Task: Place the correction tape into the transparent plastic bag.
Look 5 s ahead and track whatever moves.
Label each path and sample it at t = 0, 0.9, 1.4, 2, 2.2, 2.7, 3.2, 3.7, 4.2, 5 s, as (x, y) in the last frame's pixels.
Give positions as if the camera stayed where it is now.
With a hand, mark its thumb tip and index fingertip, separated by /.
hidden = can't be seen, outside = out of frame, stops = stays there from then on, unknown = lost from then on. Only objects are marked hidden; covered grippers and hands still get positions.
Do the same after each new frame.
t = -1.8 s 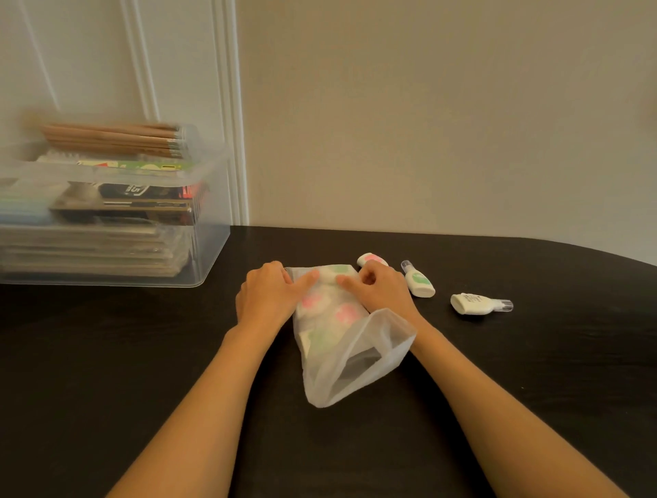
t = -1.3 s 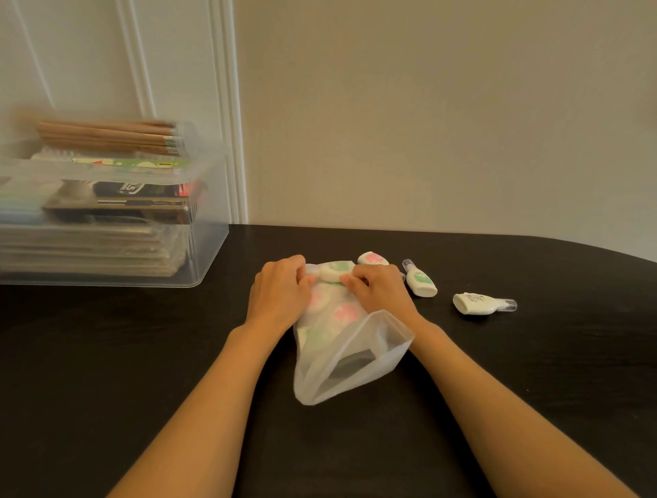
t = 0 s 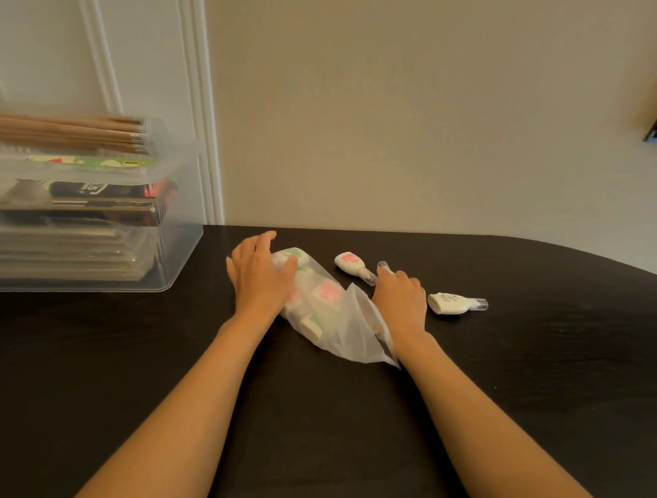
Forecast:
translucent plastic bag: (326, 308) (311, 303) (313, 304) (299, 289) (297, 284) (301, 291) (303, 308) (304, 309) (300, 314) (299, 308)
white correction tape with green label: (387, 270) (385, 350) (365, 342) (317, 302) (313, 296) (301, 293) (290, 290) (278, 287) (279, 282) (283, 272)
left hand: (288, 253)/(271, 228) (322, 313)/(319, 307) (327, 323)/(310, 305) (300, 291)/(302, 285) (305, 285)/(310, 286) (310, 304)/(289, 281) (265, 301)/(273, 281) (296, 303)/(295, 298) (280, 285)/(275, 279) (290, 282)/(273, 289)
right hand: (374, 285)/(381, 258) (386, 333)/(364, 320) (362, 335)/(362, 340) (326, 301)/(330, 298) (333, 297)/(330, 296) (343, 295)/(343, 289) (342, 333)/(340, 345) (328, 312)/(310, 306) (317, 298)/(299, 286) (318, 293)/(300, 282)

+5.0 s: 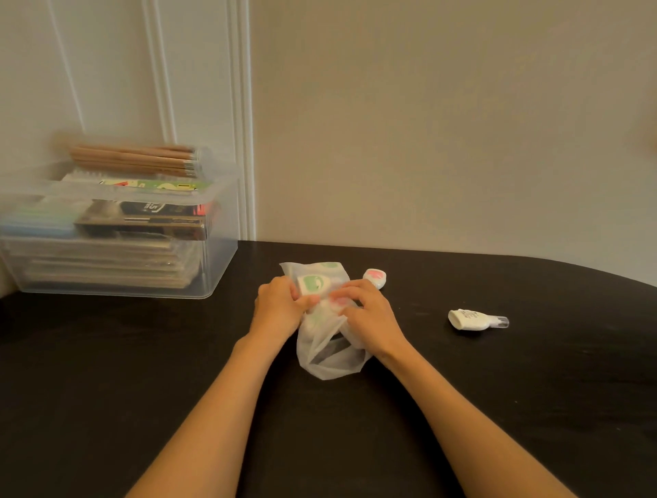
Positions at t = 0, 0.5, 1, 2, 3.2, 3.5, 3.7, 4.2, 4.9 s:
translucent plastic bag: (325, 318) (327, 323) (334, 322) (338, 312) (331, 299) (329, 297) (326, 296) (331, 304) (332, 306)
white correction tape with pink label: (375, 278) (375, 278) (374, 281) (387, 339) (351, 304) (347, 305) hidden hidden hidden
left hand: (318, 294)/(303, 300) (318, 283)/(299, 289) (311, 280)/(305, 289) (352, 327)/(334, 312) (328, 298)/(325, 302) (324, 304)/(323, 319) (319, 296)/(316, 314) (321, 301)/(305, 285) (295, 294)/(299, 289)
right hand: (343, 305)/(327, 294) (341, 299)/(332, 285) (382, 277)/(380, 263) (419, 328)/(410, 319) (352, 305)/(359, 304) (351, 300)/(360, 295) (341, 316)/(323, 309) (361, 311)/(356, 308) (363, 321)/(363, 323)

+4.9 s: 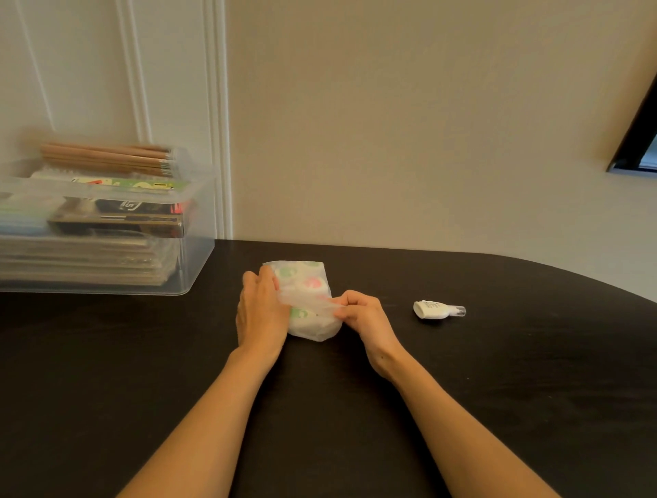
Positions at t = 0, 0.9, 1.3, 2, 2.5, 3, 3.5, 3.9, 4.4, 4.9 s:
translucent plastic bag: (306, 299) (316, 298) (313, 294) (312, 297) (315, 299) (321, 299) (316, 297) (325, 291) (321, 299) (324, 305)
white correction tape with pink label: (436, 310) (381, 308) (332, 321) (318, 312) hidden hidden hidden hidden hidden hidden
left hand: (271, 289)/(275, 284) (298, 299)/(298, 272) (304, 300)/(300, 288) (316, 301)/(308, 283) (304, 298)/(304, 288) (294, 292)/(302, 292) (293, 292)/(297, 283) (292, 314)/(311, 286) (304, 319)/(295, 287) (294, 326)/(305, 313)
right hand: (335, 313)/(334, 314) (399, 309)/(397, 305) (358, 305)/(356, 306) (353, 313)/(345, 307) (352, 322)/(348, 324) (353, 317)/(347, 323) (352, 319)/(343, 323) (376, 308)/(372, 307) (366, 318)/(362, 323) (372, 336)/(381, 349)

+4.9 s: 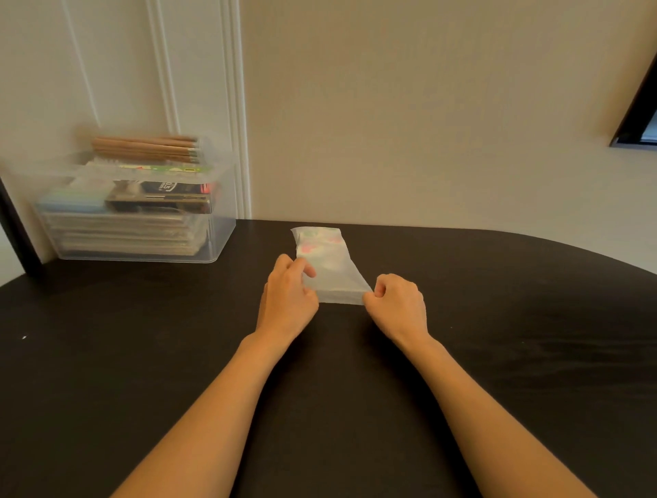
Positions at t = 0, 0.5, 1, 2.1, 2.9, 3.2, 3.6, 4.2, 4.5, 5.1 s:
translucent plastic bag: (328, 267) (325, 275) (325, 272) (322, 260) (322, 257) (321, 257) (325, 255) (330, 258) (338, 260) (316, 203)
left hand: (304, 284)/(312, 273) (288, 279)/(291, 286) (304, 302)/(305, 298) (295, 288)/(296, 266) (296, 258)/(296, 262) (306, 281)/(300, 258) (305, 267)/(311, 268) (354, 285)/(360, 289) (307, 238)/(315, 234) (277, 179)/(288, 203)
right hand: (369, 293)/(376, 302) (376, 278)/(371, 295) (355, 298)/(352, 294) (355, 284)/(353, 280) (349, 287)/(349, 263) (353, 274)/(350, 271) (360, 268)/(364, 271) (367, 276)/(369, 280) (371, 273)/(360, 262) (353, 206)/(344, 198)

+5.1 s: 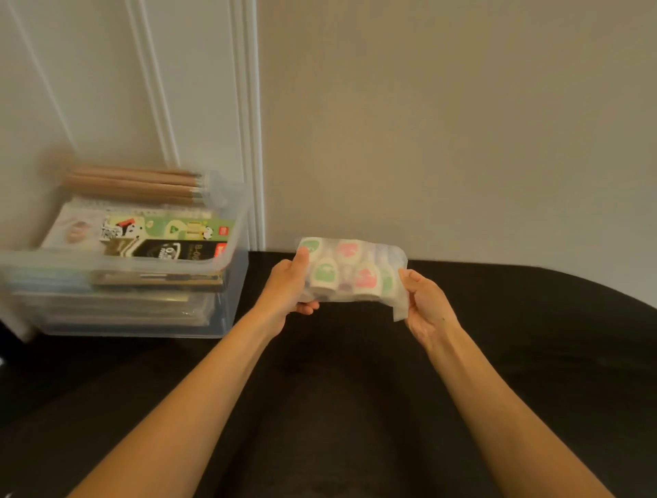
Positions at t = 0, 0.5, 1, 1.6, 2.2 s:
translucent plastic bag: (351, 272) (243, 165) (155, 216) (169, 240) (156, 240)
white correction tape with green label: (324, 273) (211, 178) (118, 227) (136, 253) (139, 251)
white correction tape with green label: (311, 247) (188, 137) (100, 185) (109, 205) (118, 224)
left hand: (305, 244)/(316, 267) (202, 139)/(202, 157) (122, 175)/(114, 190) (126, 197)/(140, 183) (99, 202)/(121, 210)
right hand: (396, 275)/(387, 268) (301, 163)/(291, 153) (207, 215)/(189, 197) (208, 197)/(193, 179) (183, 211)/(193, 222)

